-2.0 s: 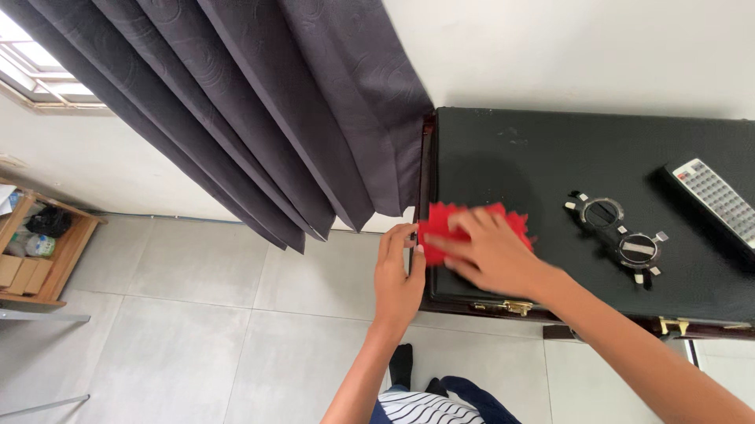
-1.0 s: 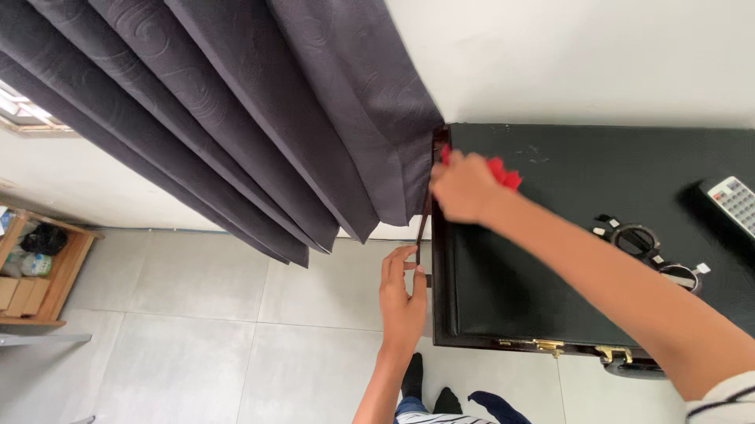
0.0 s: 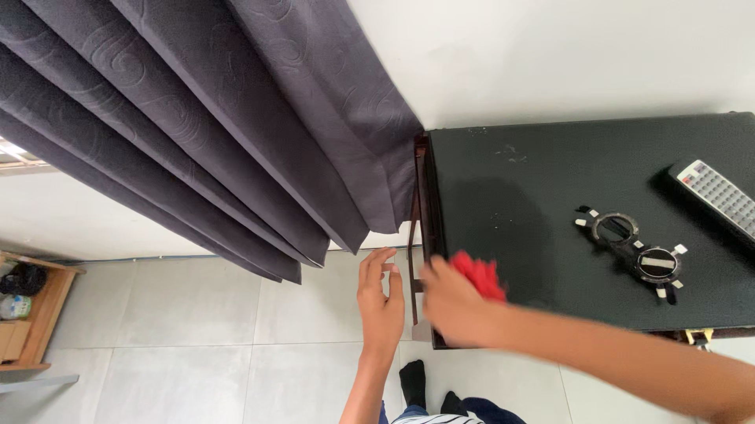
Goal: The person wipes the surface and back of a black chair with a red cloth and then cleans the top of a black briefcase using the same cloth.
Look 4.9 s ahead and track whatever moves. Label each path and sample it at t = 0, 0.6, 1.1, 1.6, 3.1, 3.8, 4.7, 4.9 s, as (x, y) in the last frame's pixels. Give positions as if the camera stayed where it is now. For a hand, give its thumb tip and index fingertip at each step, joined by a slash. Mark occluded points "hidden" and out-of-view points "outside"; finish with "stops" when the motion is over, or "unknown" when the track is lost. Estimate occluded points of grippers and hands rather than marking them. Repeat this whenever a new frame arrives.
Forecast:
red cloth: (474, 278) (444, 151) (480, 232) (461, 144) (477, 191) (495, 274) (618, 322) (715, 338)
left hand: (393, 269)/(395, 249) (435, 259)/(433, 237) (452, 265)/(441, 236) (453, 263)/(441, 233) (454, 266)/(441, 234) (437, 263)/(417, 237) (488, 330)/(463, 303) (521, 335)/(495, 308)
right hand: (448, 319)/(452, 310) (438, 162)/(428, 143) (479, 261)/(461, 224) (462, 162)/(453, 131) (472, 205)/(468, 171) (501, 295)/(464, 276) (619, 350)/(583, 327) (717, 370)/(681, 339)

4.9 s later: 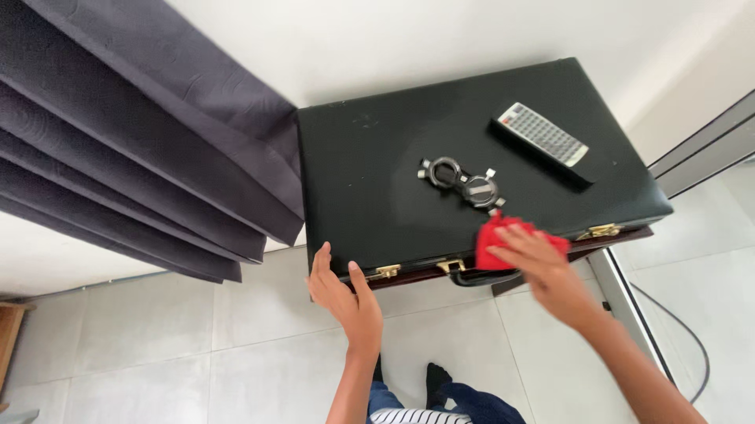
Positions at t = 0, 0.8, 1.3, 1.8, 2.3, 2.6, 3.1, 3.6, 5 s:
red cloth: (517, 244) (471, 238) (572, 208) (640, 188) (603, 133) (538, 89) (569, 75) (605, 161) (726, 167)
grey and black remote control: (550, 139) (550, 139) (550, 139) (550, 139) (539, 143) (534, 142) (534, 142) (519, 112) (573, 100)
left hand: (351, 266)/(327, 246) (396, 278)/(379, 257) (465, 252)/(468, 243) (567, 200)/(558, 195) (596, 169)/(581, 141) (617, 155)/(580, 141) (602, 159)/(544, 116) (581, 109)/(510, 105) (625, 122)/(577, 91)
right hand: (526, 272)/(489, 249) (471, 255)/(448, 233) (593, 195)/(591, 168) (642, 174)/(656, 154) (596, 129)/(602, 101) (525, 89)/(521, 65) (552, 70)/(551, 50) (595, 182)/(570, 160) (736, 160)/(720, 139)

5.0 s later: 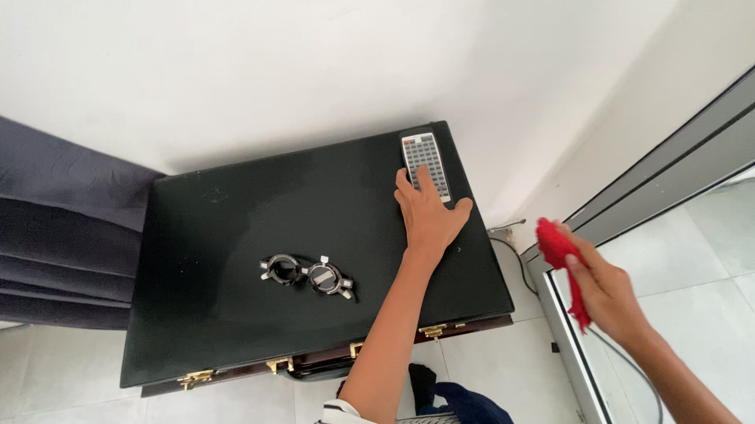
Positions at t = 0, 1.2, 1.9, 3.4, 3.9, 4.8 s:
red cloth: (563, 261) (417, 245) (446, 223) (486, 247) (388, 277) (307, 290)
optical trial frame glasses: (304, 273) (308, 276) (319, 250) (372, 180) stops
left hand: (465, 206)/(422, 169) (299, 283)/(299, 265) (310, 242)/(309, 244) (360, 172)/(379, 165) (220, 267)/(207, 272) (141, 372)/(143, 367)
right hand: (569, 257)/(561, 228) (426, 232)/(408, 210) (457, 213)/(444, 190) (497, 242)/(489, 213) (367, 289)/(366, 250) (282, 297)/(282, 262)

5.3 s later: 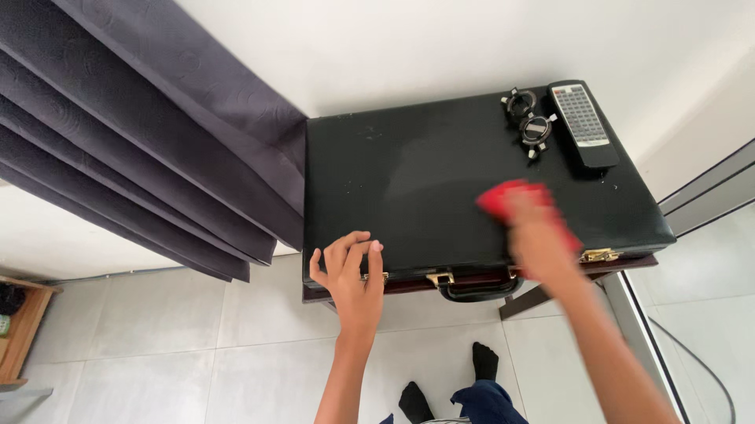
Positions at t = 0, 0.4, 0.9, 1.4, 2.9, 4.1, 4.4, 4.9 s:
red cloth: (527, 214) (475, 207) (431, 194) (381, 164) (499, 161) (177, 392) (74, 387) outside
left hand: (377, 247)/(380, 250) (371, 260)/(376, 263) (378, 257)/(381, 257) (374, 242)/(376, 241) (440, 221)/(441, 221) (124, 417)/(134, 407) outside outside
right hand: (520, 233)/(511, 195) (449, 219)/(456, 178) (429, 205)/(414, 184) (376, 180)/(366, 153) (487, 168)/(479, 145) (166, 364)/(157, 356) (95, 356)/(92, 342) outside

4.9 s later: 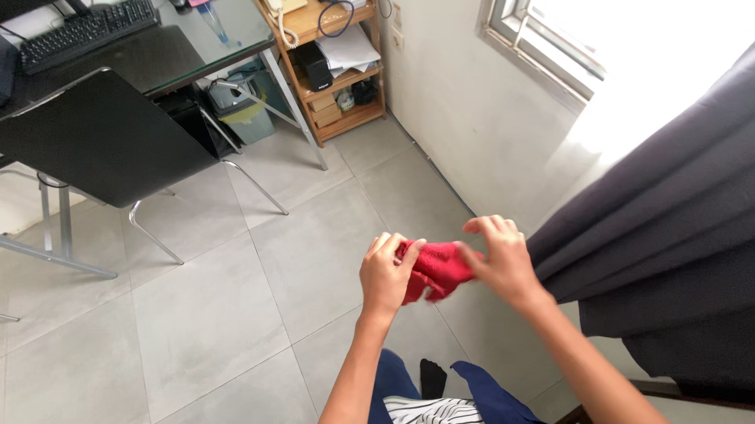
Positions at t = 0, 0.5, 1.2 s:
red cloth: (434, 269) (366, 206) (345, 149)
left hand: (422, 241)/(410, 251) (363, 162)/(350, 175) (315, 152)/(309, 144)
right hand: (456, 249)/(465, 237) (372, 192)/(383, 185) (380, 133)/(391, 128)

